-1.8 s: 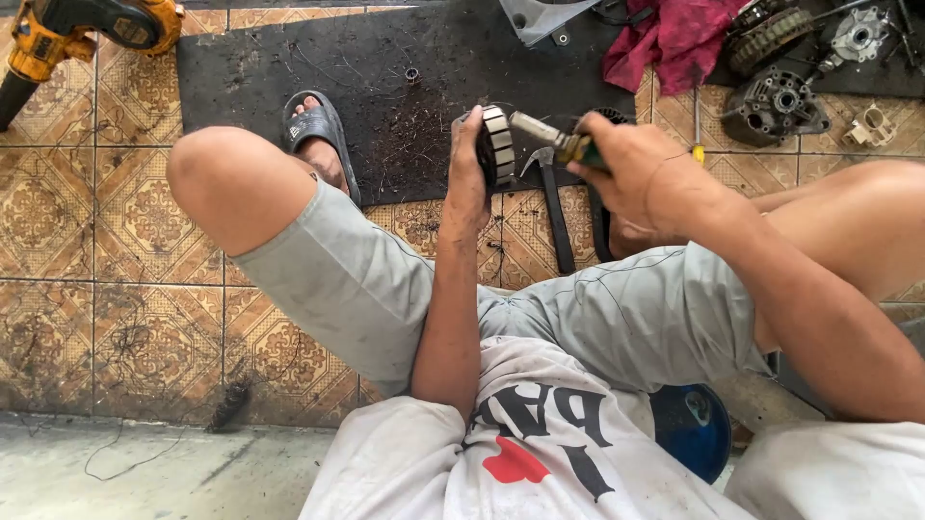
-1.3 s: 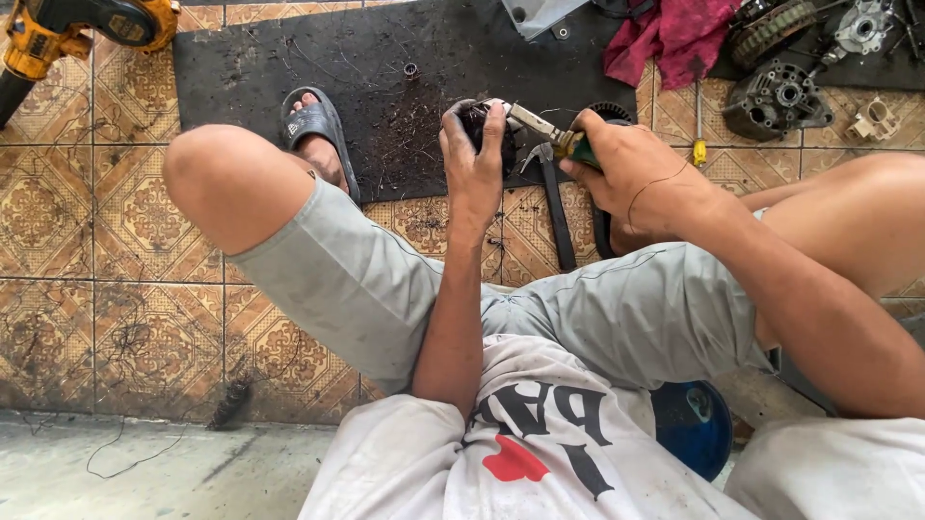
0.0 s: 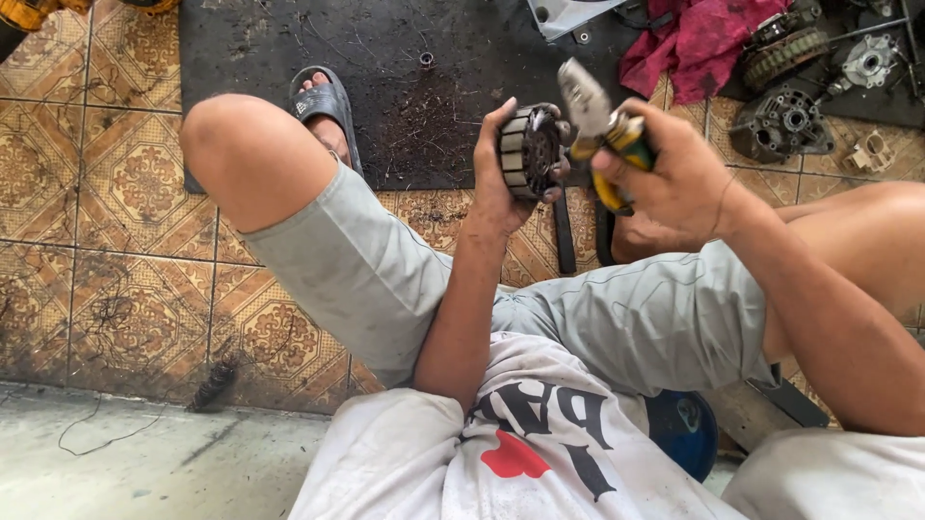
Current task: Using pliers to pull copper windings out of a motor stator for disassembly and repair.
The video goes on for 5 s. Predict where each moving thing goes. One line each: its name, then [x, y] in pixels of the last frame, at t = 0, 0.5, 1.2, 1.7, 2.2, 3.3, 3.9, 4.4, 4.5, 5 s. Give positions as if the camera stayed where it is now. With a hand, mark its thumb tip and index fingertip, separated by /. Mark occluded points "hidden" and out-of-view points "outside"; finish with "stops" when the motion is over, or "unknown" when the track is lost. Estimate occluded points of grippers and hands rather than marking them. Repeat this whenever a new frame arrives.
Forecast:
round motor stator with copper windings: [530, 150] [571, 192] [452, 148] [484, 147] [539, 143] [550, 156] [550, 145] [539, 141] [538, 140] [518, 131]
pliers with yellow and green handles: [607, 136] [669, 90] [620, 240] [719, 85] [619, 166] [621, 167] [612, 166] [625, 157] [621, 157] [609, 139]
left hand: [512, 102]/[557, 113] [605, 183]/[603, 170] [417, 109]/[447, 112] [471, 99]/[443, 107] [574, 177]/[538, 102] [588, 194]/[553, 120] [589, 183]/[546, 110] [522, 122]/[540, 101] [537, 125]/[533, 102] [522, 103]/[508, 97]
right hand: [593, 164]/[599, 145] [650, 111]/[665, 98] [616, 263]/[636, 243] [709, 115]/[735, 109] [619, 194]/[643, 188] [619, 198]/[652, 186] [606, 196]/[611, 184] [613, 183]/[636, 182] [611, 185]/[629, 182] [603, 171]/[634, 162]

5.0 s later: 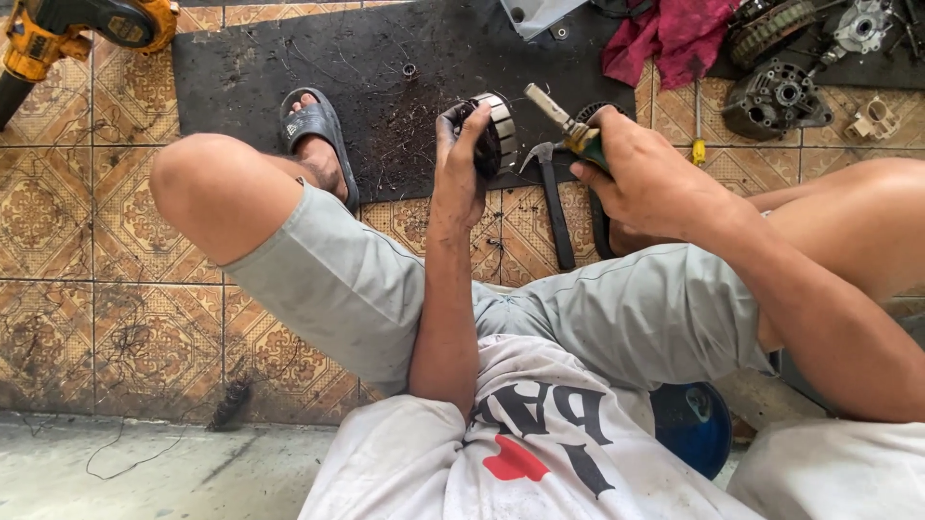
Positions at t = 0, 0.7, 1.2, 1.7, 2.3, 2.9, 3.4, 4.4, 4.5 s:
round motor stator with copper windings: [488, 136] [485, 132] [488, 147] [472, 144] [462, 150] [477, 148] [490, 145] [513, 198] [519, 196]
pliers with yellow and green handles: [578, 136] [563, 148] [552, 169] [540, 161] [525, 175] [542, 169] [546, 160] [585, 172] [591, 166]
left hand: [486, 109]/[477, 103] [508, 110]/[474, 103] [484, 108]/[467, 103] [453, 108]/[464, 108] [424, 127]/[455, 110] [448, 110]/[491, 102] [459, 97]/[498, 123] [492, 159]/[554, 154] [515, 175]/[563, 151]
right hand: [575, 168]/[605, 156] [563, 178]/[590, 163] [545, 201]/[554, 169] [575, 188]/[556, 155] [514, 202]/[521, 195] [530, 199]/[547, 184] [543, 179]/[556, 165] [578, 191]/[550, 181] [596, 171]/[577, 174]

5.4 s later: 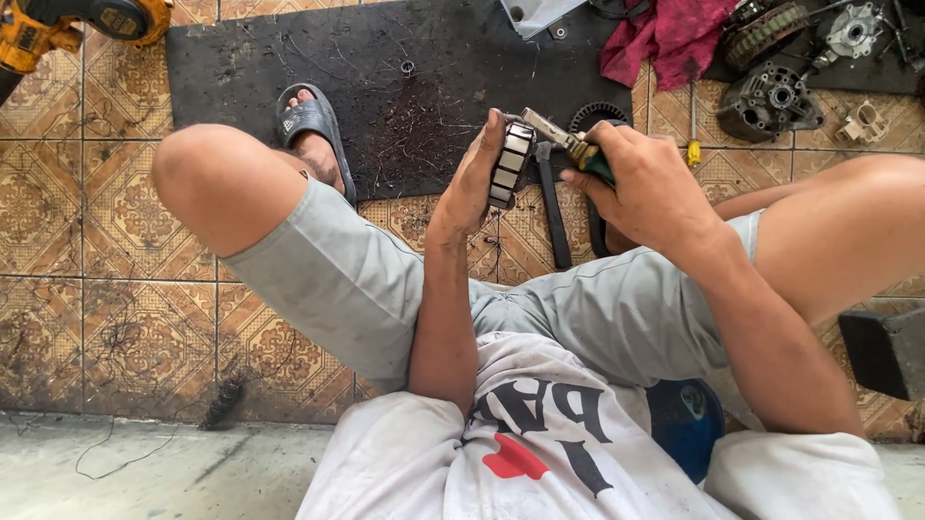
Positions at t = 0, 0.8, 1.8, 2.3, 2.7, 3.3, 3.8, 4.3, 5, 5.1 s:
round motor stator with copper windings: [510, 165] [519, 158] [517, 174] [514, 139] [496, 132] [499, 125] [498, 124] [482, 141] [518, 180] [509, 170]
pliers with yellow and green handles: [581, 152] [586, 158] [576, 211] [583, 171] [582, 146] [569, 149] [572, 147] [547, 171] [610, 132] [596, 143]
left hand: [535, 152]/[532, 133] [546, 179]/[540, 118] [543, 213]/[531, 133] [504, 125]/[511, 105] [496, 106]/[493, 104] [507, 102]/[451, 117] [515, 109]/[479, 100] [446, 104]/[496, 99] [521, 132]/[552, 151] [500, 117]/[540, 130]
right hand: [564, 179]/[587, 143] [579, 191]/[596, 155] [574, 225]/[572, 227] [580, 177]/[589, 187] [568, 169]/[592, 142] [556, 172]/[578, 151] [561, 170]/[592, 158] [526, 195]/[527, 172] [596, 156]/[606, 136] [584, 185]/[603, 148]

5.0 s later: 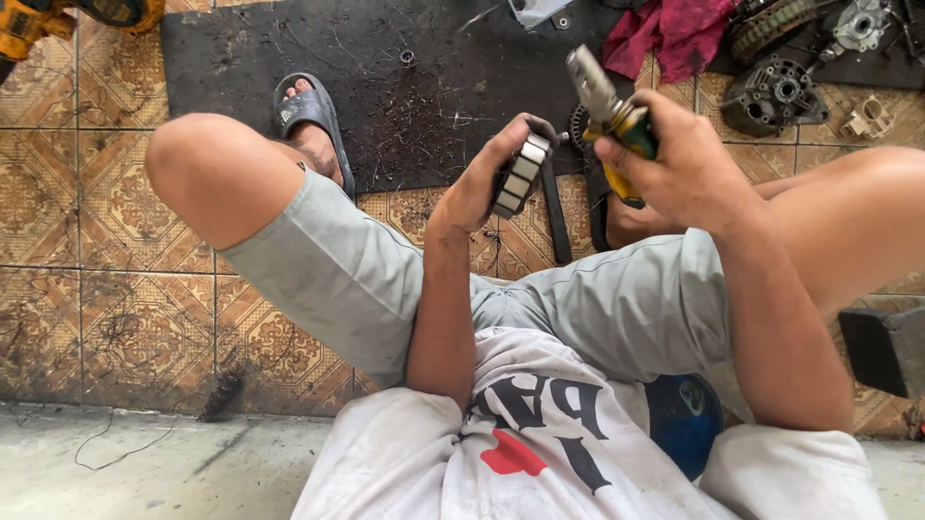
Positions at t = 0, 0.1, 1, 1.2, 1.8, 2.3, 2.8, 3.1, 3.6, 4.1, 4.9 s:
round motor stator with copper windings: [520, 173] [511, 162] [520, 156] [517, 151] [520, 143] [503, 123] [497, 122] [498, 122] [486, 126] [477, 130] [489, 139]
pliers with yellow and green handles: [614, 124] [600, 135] [589, 159] [591, 154] [568, 197] [586, 159] [577, 143] [579, 140] [565, 165] [568, 138] [610, 136]
left hand: [524, 124]/[555, 144] [502, 108]/[543, 122] [558, 201]/[531, 118] [560, 194]/[533, 119] [539, 181]/[520, 109] [503, 112]/[480, 83] [517, 104]/[457, 101] [521, 108]/[456, 100] [492, 98]/[482, 86] [449, 98]/[484, 86] [470, 95]/[513, 103]
right hand: [600, 149]/[611, 128] [587, 178]/[607, 140] [583, 187]/[597, 154] [593, 184]/[605, 147] [555, 216]/[564, 208] [571, 177]/[595, 180] [569, 165]/[591, 148] [572, 162]/[593, 136] [549, 185]/[573, 176] [555, 159]/[551, 155] [608, 169]/[622, 162]

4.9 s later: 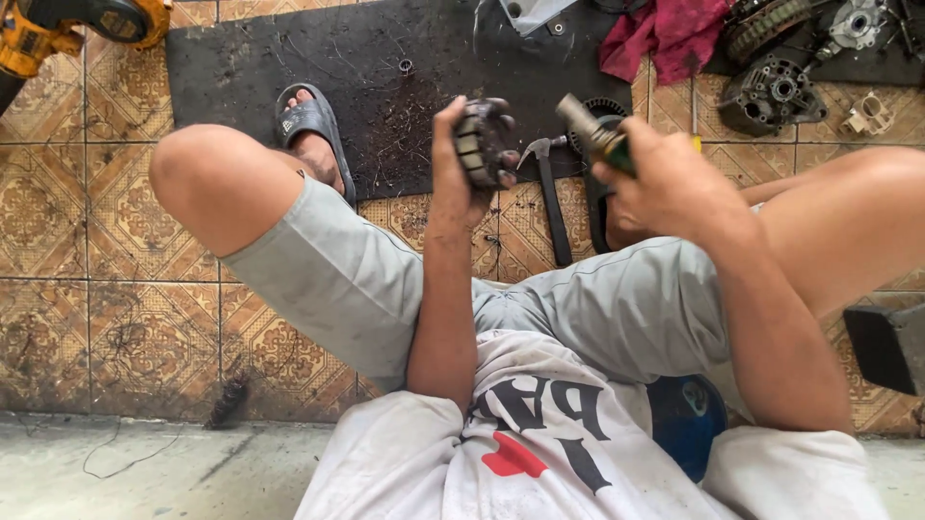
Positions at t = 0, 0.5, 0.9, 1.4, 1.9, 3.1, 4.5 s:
round motor stator with copper windings: [483, 144] [503, 162] [502, 163] [493, 176] [494, 163] [501, 156] [478, 249]
pliers with yellow and green handles: [603, 139] [574, 150] [582, 162] [568, 209] [569, 171] [577, 178] [556, 288]
left hand: [463, 101]/[506, 109] [500, 138]/[522, 125] [514, 148]/[527, 121] [488, 191]/[521, 136] [490, 160]/[513, 113] [514, 157]/[516, 116] [441, 283]/[526, 258]
right hand: [601, 171]/[615, 164] [571, 177]/[584, 144] [566, 191]/[590, 156] [562, 218]/[570, 226] [554, 195]/[580, 170] [560, 202]/[580, 186] [561, 289]/[573, 274]

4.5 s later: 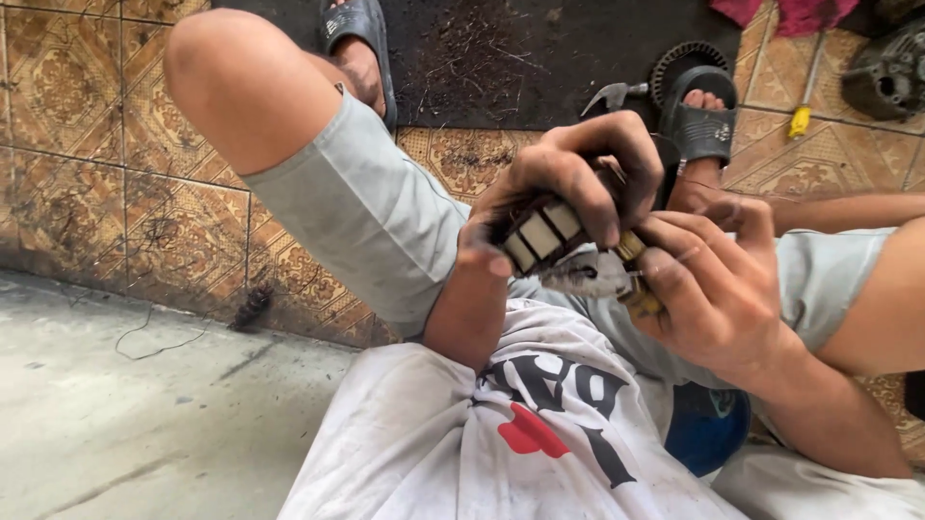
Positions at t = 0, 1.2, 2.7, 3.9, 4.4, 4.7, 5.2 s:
round motor stator with copper windings: [554, 224] [618, 136] [603, 73] [604, 67] [636, 99] [616, 121] [580, 116]
pliers with yellow and green handles: [624, 274] [703, 165] [688, 200] [650, 198] [684, 217] [696, 193] [683, 202]
left hand: [500, 260]/[613, 245] [684, 197]/[651, 70] [627, 119]/[576, 107] [603, 85]/[577, 101] [659, 104]/[614, 113] [661, 167]/[608, 98] [634, 161]/[576, 94]
right hand: [633, 279]/[649, 261] [678, 190]/[679, 160] [716, 226]/[662, 181] [642, 223]/[626, 200] [679, 232]/[659, 201] [678, 231]/[693, 203] [688, 238]/[673, 216]

